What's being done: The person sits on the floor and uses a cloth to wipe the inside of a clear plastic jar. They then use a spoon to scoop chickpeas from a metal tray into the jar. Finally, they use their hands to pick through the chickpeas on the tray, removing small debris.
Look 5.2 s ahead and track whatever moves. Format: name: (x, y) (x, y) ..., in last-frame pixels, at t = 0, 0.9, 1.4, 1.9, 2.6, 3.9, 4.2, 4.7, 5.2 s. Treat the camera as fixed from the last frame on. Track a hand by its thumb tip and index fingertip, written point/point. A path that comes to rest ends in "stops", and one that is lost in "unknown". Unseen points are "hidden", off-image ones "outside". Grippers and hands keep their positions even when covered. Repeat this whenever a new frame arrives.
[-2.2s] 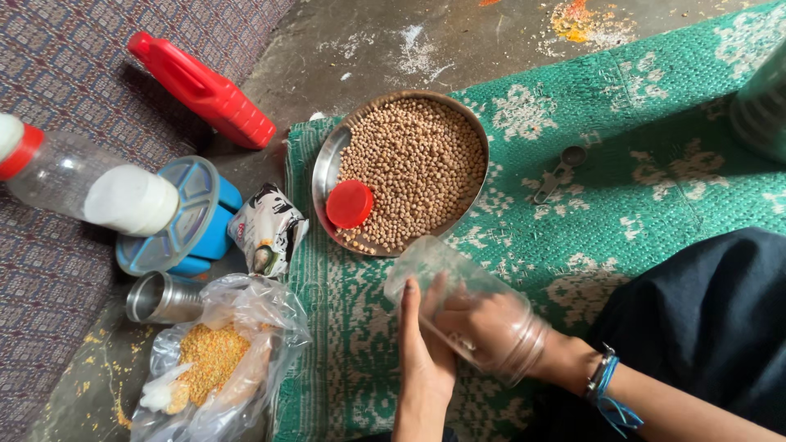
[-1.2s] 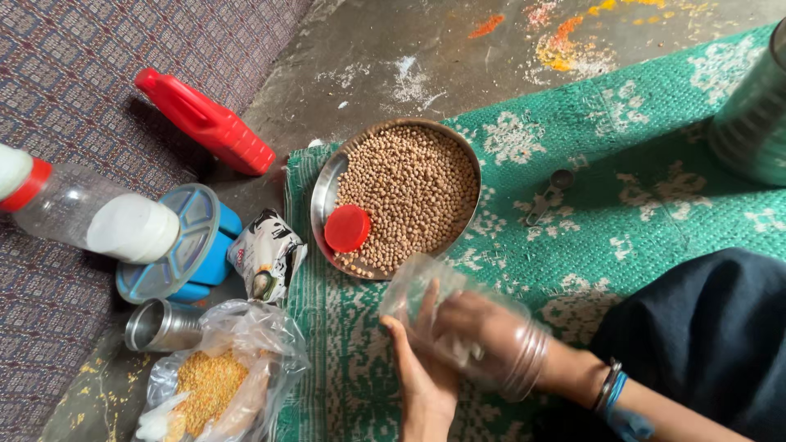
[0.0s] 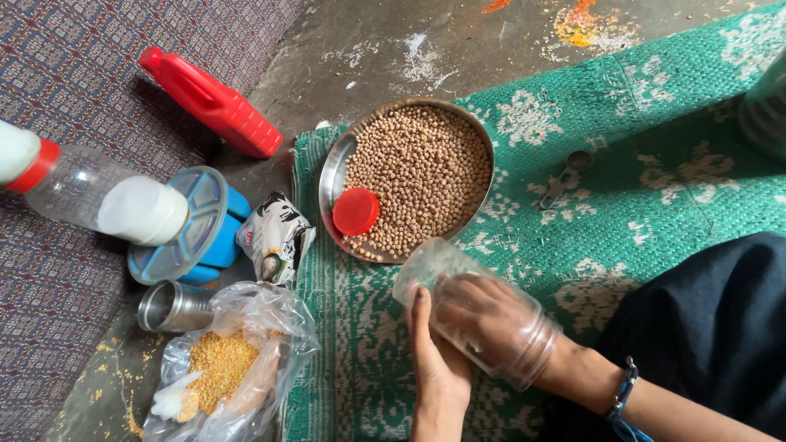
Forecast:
clear plastic jar: (476, 313) (499, 303) (462, 325) (462, 325) (467, 305) (452, 330) (495, 343) (478, 331) (404, 320)
cream wiping cloth: (459, 331) (494, 318) (480, 357) (496, 355) (477, 344) (476, 356) (484, 326) (471, 319) (483, 352)
left hand: (415, 299)/(430, 278) (382, 303)/(418, 271) (392, 294)/(414, 283) (379, 299)/(411, 275) (391, 295)/(417, 276) (387, 288)/(450, 271) (431, 285)/(465, 270) (426, 279)/(454, 257) (334, 307)/(349, 277)
right hand: (461, 342)/(438, 317) (483, 341)/(465, 311) (460, 359)/(437, 329) (501, 327)/(471, 320) (473, 349)/(455, 331) (495, 385)/(455, 338) (486, 335)/(447, 292) (484, 354)/(449, 301) (490, 373)/(457, 314)

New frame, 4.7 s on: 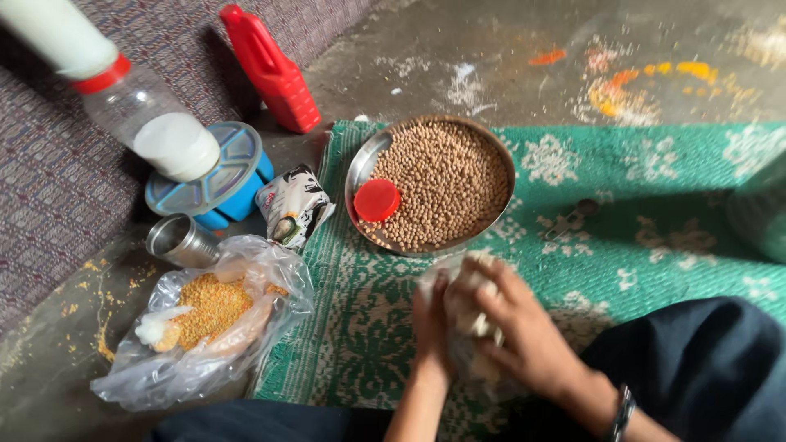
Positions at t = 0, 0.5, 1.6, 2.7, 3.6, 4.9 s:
clear plastic jar: (473, 327) (413, 297) (414, 284) (506, 316) (365, 241) (401, 254)
cream wiping cloth: (474, 309) (487, 331) (453, 289) (440, 254) (494, 266) (466, 267)
left hand: (440, 267)/(465, 259) (359, 266)/(370, 249) (416, 247)/(336, 246) (409, 251)/(465, 229) (293, 217)/(290, 207) (376, 216)/(381, 214)
right hand: (477, 343)/(459, 289) (488, 351)/(472, 294) (444, 318)/(448, 244) (448, 262)/(410, 209) (503, 271)/(481, 235) (470, 285)/(446, 241)

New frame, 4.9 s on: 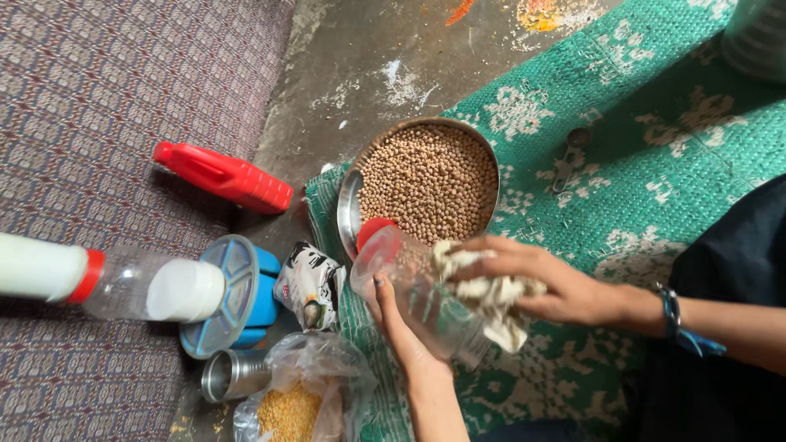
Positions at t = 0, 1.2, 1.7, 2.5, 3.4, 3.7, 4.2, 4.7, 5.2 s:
clear plastic jar: (424, 297) (427, 300) (561, 283) (493, 289) (443, 306) (520, 284) (515, 293) (525, 310) (486, 284)
cream wiping cloth: (489, 292) (492, 305) (505, 196) (506, 264) (481, 288) (514, 223) (488, 205) (503, 230) (511, 222)
left hand: (379, 280)/(386, 266) (370, 292)/(372, 278) (505, 258)/(495, 240) (441, 268)/(436, 254) (377, 289)/(403, 270) (460, 259)/(462, 246) (456, 259)/(438, 247) (487, 256)/(477, 232) (537, 280)/(471, 225)
right hand: (502, 309)/(455, 276) (514, 335)/(456, 302) (506, 200)/(474, 180) (515, 283)/(465, 250) (500, 349)/(462, 316) (514, 247)/(477, 213) (509, 252)/(477, 213) (514, 266)/(478, 221) (509, 231)/(475, 207)

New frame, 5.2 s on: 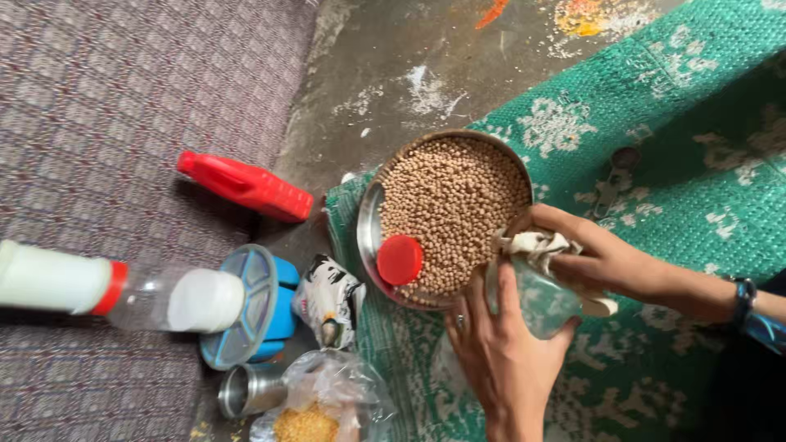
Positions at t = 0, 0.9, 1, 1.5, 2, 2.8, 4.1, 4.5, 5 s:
clear plastic jar: (516, 322) (553, 307) (537, 309) (558, 320) (565, 295) (561, 314) (462, 314) (478, 325) (556, 325)
cream wiping cloth: (545, 253) (556, 247) (550, 250) (575, 247) (542, 231) (546, 231) (562, 253) (554, 341) (536, 252)
left hand: (573, 319)/(501, 257) (608, 323)/(519, 256) (587, 313)/(497, 258) (607, 344)/(514, 265) (617, 313)/(499, 252) (618, 325)/(536, 257) (394, 322)/(408, 298) (431, 313)/(427, 307) (502, 281)/(477, 277)
right hand: (543, 263)/(505, 233) (553, 263)/(518, 246) (547, 267)/(518, 249) (589, 265)/(553, 248) (532, 242)/(519, 238) (547, 231)/(527, 227) (547, 255)/(538, 250) (547, 361)/(532, 334) (542, 277)/(514, 235)

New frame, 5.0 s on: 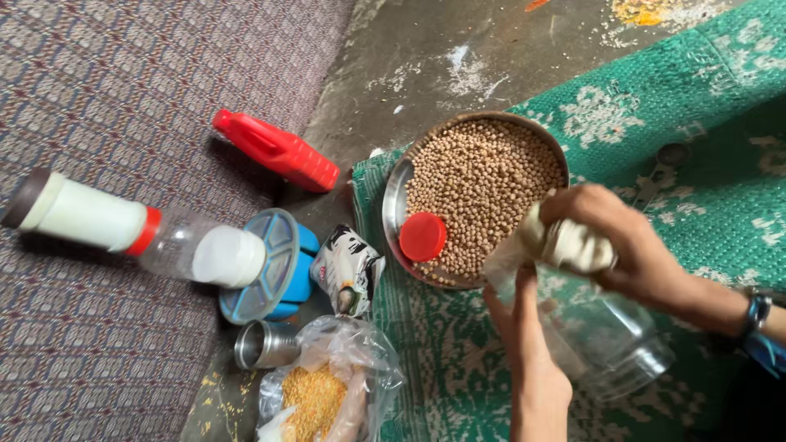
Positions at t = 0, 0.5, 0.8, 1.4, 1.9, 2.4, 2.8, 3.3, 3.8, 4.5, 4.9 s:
clear plastic jar: (577, 317) (607, 292) (545, 286) (584, 312) (611, 319) (530, 300) (636, 303) (511, 316) (623, 332) (531, 321) (623, 331)
cream wiping cloth: (567, 241) (611, 194) (571, 223) (598, 252) (574, 215) (576, 316) (625, 187) (573, 370) (590, 221) (567, 356) (588, 209)
left hand: (528, 267)/(500, 263) (537, 280)/(569, 250) (492, 270)/(535, 257) (544, 275)/(525, 255) (591, 268)/(552, 250) (501, 285)/(474, 263) (577, 278)/(572, 257) (458, 291)/(496, 256) (561, 275)/(548, 253) (473, 289)/(474, 271) (569, 265)/(542, 253)
right hand: (570, 267)/(548, 221) (602, 201)/(588, 174) (564, 255)/(549, 212) (586, 270)/(569, 232) (566, 237)/(556, 201) (577, 342)/(548, 298) (604, 202)/(603, 171) (571, 407)/(542, 364) (580, 246)/(567, 209) (570, 381)/(536, 347) (569, 225)/(567, 195)

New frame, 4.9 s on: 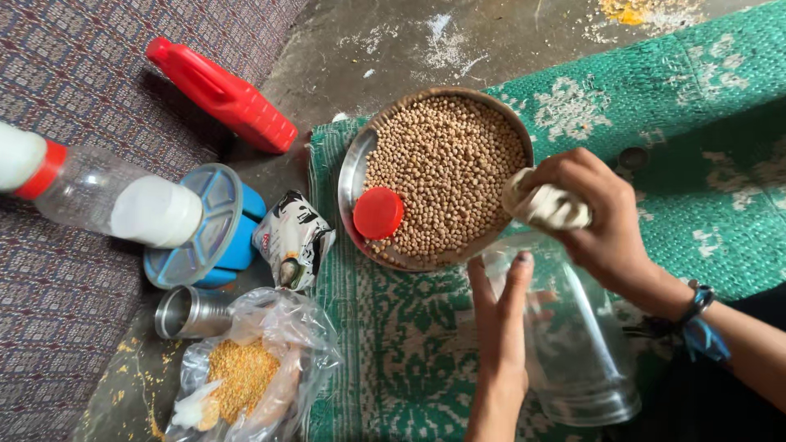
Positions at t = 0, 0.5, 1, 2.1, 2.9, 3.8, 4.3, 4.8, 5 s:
clear plastic jar: (562, 329) (491, 305) (427, 283) (574, 272) (547, 290) (597, 247) (560, 277) (583, 262) (601, 257)
cream wiping cloth: (548, 204) (531, 250) (520, 322) (537, 255) (499, 275) (537, 226) (524, 259) (552, 245) (536, 252)
left hand: (521, 260)/(495, 244) (416, 271)/(419, 262) (338, 295)/(374, 271) (515, 252)/(496, 245) (482, 254)/(472, 250) (468, 258)/(478, 239) (516, 253)/(486, 247) (492, 272)/(484, 232) (488, 260)/(474, 240)
right hand: (527, 218)/(530, 187) (536, 273)/(514, 227) (512, 336)/(513, 302) (528, 255)/(521, 226) (528, 301)/(484, 251) (542, 246)/(531, 214) (529, 269)/(520, 244) (538, 250)/(526, 220) (541, 261)/(517, 223)

